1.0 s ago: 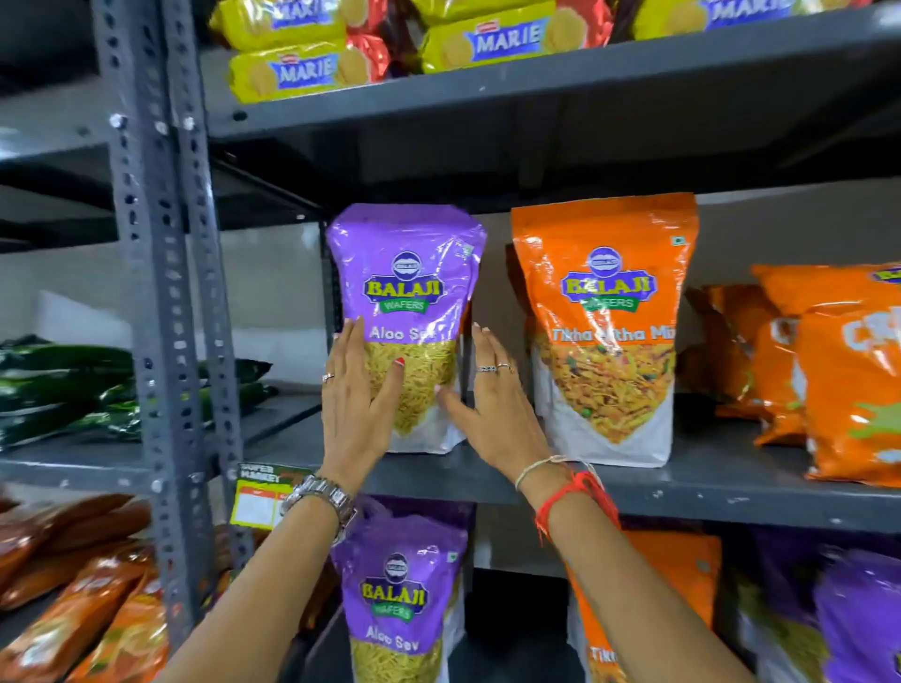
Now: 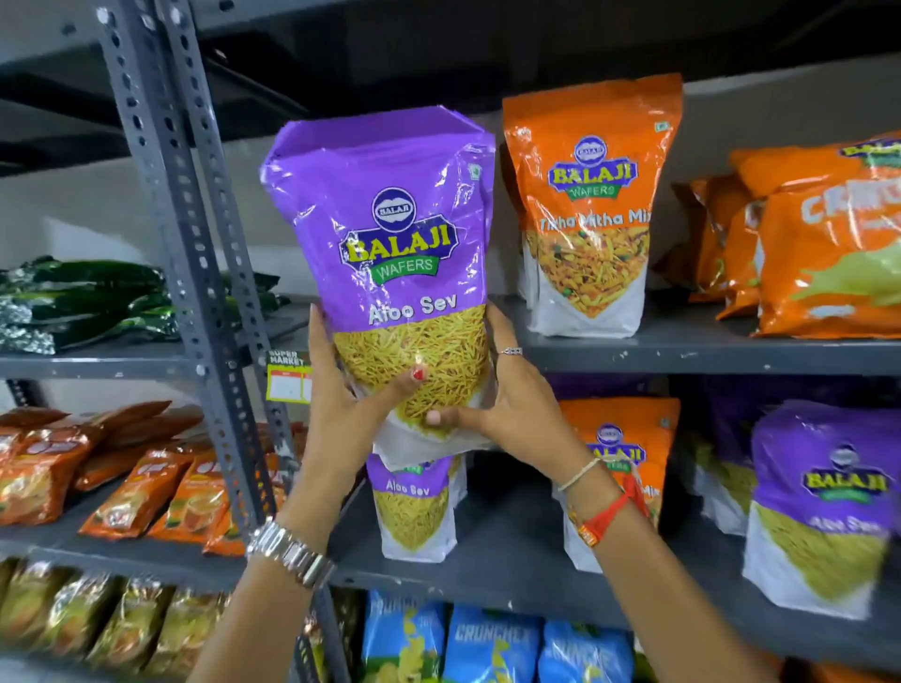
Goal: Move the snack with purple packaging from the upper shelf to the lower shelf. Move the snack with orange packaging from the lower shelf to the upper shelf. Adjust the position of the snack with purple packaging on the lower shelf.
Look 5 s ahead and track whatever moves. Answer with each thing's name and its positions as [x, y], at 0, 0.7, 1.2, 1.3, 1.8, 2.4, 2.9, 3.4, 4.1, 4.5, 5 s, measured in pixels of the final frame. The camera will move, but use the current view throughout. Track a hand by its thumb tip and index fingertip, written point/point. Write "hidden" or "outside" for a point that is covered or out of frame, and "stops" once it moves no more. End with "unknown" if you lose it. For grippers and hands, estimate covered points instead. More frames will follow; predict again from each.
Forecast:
purple Balaji Aloo Sev snack bag: [398, 286] [472, 482] [489, 467] [490, 464] [482, 485] stops
orange Balaji Tikha Mitha Mix snack bag: [619, 476] [619, 476] [619, 476] [619, 476] [606, 469] [595, 494] [486, 404] [395, 205] [395, 224] [413, 287] [413, 287]
left hand: [425, 376]/[335, 301] [498, 558]/[433, 515] [510, 538]/[450, 501] [501, 534]/[455, 503] [605, 530]/[557, 480] [580, 562]/[558, 509] [466, 500]/[416, 428] [378, 270]/[323, 199] [377, 278]/[348, 243] [367, 349]/[364, 337] [486, 527]/[452, 501]
right hand: [420, 412]/[468, 298] [490, 575]/[510, 506] [503, 545]/[521, 490] [525, 546]/[536, 502] [596, 531]/[659, 479] [592, 577]/[636, 534] [480, 529]/[548, 451] [384, 287]/[449, 230] [380, 286]/[443, 242] [483, 352]/[501, 335] [501, 535]/[537, 488]

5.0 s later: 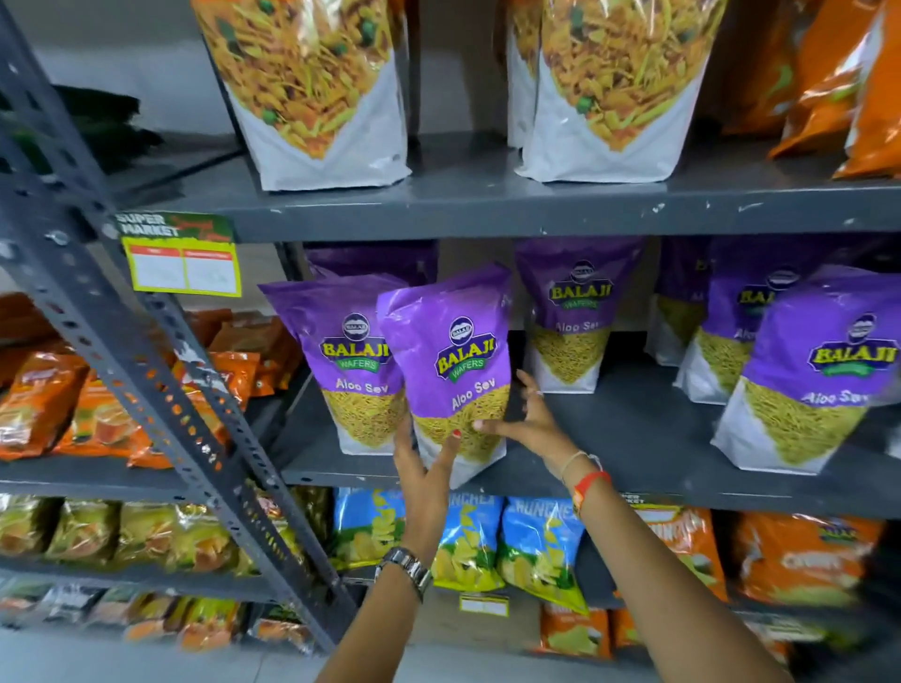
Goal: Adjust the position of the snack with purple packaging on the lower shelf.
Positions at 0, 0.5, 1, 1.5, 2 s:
purple Balaji Aloo Sev snack bag: [455, 373] [488, 370] [588, 364] [588, 361] [597, 354]
left hand: [459, 430]/[416, 401] [483, 423]/[447, 394] [568, 417]/[543, 385] [557, 423]/[536, 387] [537, 405]/[514, 382]
right hand: [473, 430]/[511, 375] [489, 435]/[517, 389] [570, 419]/[611, 401] [583, 434]/[618, 406] [607, 400]/[641, 376]

